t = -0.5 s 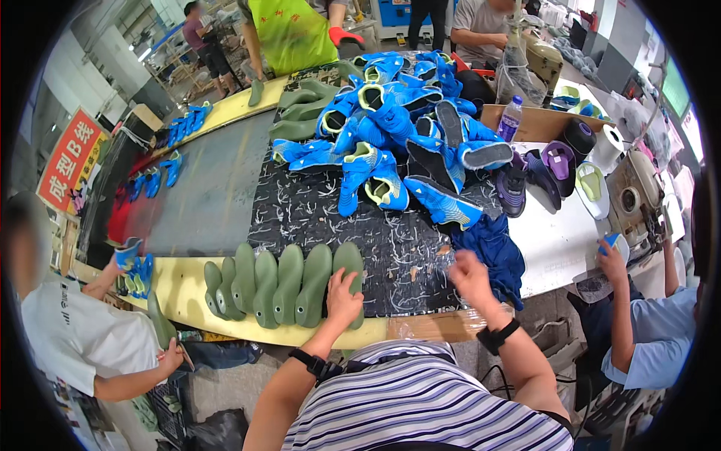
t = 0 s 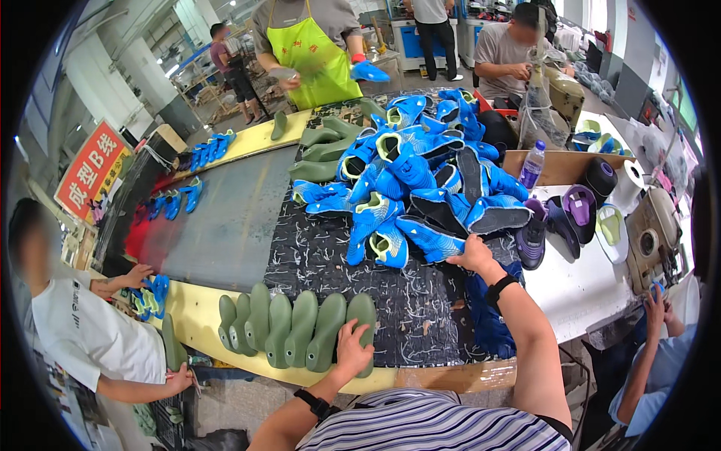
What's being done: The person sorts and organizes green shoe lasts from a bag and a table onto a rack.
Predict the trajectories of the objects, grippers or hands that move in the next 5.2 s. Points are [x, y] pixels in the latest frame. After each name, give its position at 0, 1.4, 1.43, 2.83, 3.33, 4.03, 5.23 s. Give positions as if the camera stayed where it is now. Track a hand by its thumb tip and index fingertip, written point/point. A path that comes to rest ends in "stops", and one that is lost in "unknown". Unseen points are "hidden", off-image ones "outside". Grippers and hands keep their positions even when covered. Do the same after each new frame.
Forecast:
blue sneaker with dark sole: [431, 239] [471, 216] stops
green shoe last: [360, 331] [360, 331] [360, 331] [360, 331] [360, 331] [360, 331] [313, 318]
green shoe last: [326, 331] [326, 331] [326, 331] [326, 331] [326, 331] [326, 331] [287, 321]
green shoe last: [301, 328] [301, 328] [301, 328] [301, 328] [301, 328] [299, 320] [265, 324]
green shoe last: [278, 330] [278, 330] [278, 330] [278, 330] [278, 330] [275, 320] [243, 333]
green shoe last: [258, 317] [258, 317] [258, 317] [255, 310] [233, 318] stops
green shoe last: [241, 325] [241, 325] [241, 325] [236, 316] [218, 325] stops
green shoe last: [228, 324] [228, 324] [228, 324] [219, 324] [206, 327] stops
left hand: [368, 346]/[367, 327] [368, 344]/[367, 324] [368, 343]/[367, 324] [261, 323]/[250, 329] [255, 323]/[238, 320] [300, 339]/[283, 335] [312, 339]/[295, 334]
right hand: [450, 261]/[472, 234] [492, 216]/[496, 205] [492, 221]/[496, 210] [405, 343]/[402, 320] [406, 341]/[402, 318] [403, 342]/[400, 320] [396, 344]/[396, 322]

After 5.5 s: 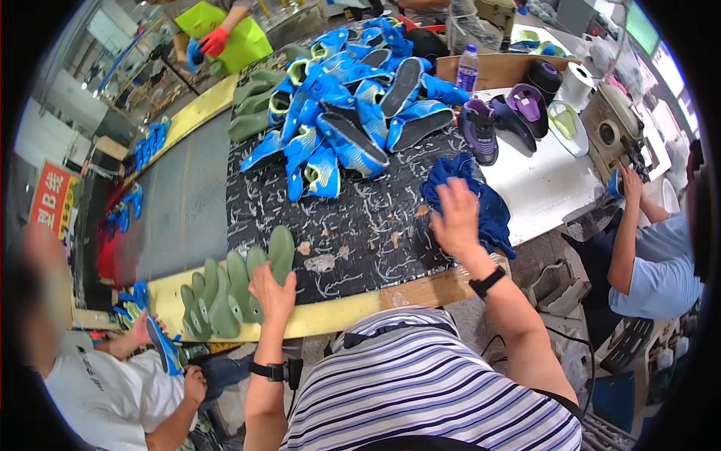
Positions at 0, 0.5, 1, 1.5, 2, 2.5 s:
left hand: [291, 276]/[269, 265] [472, 255]/[489, 233] [473, 237]/[487, 227] [494, 326]/[516, 313] outside outside
right hand: [432, 223]/[438, 196] [491, 264]/[501, 253] [447, 424]/[460, 420] outside outside outside

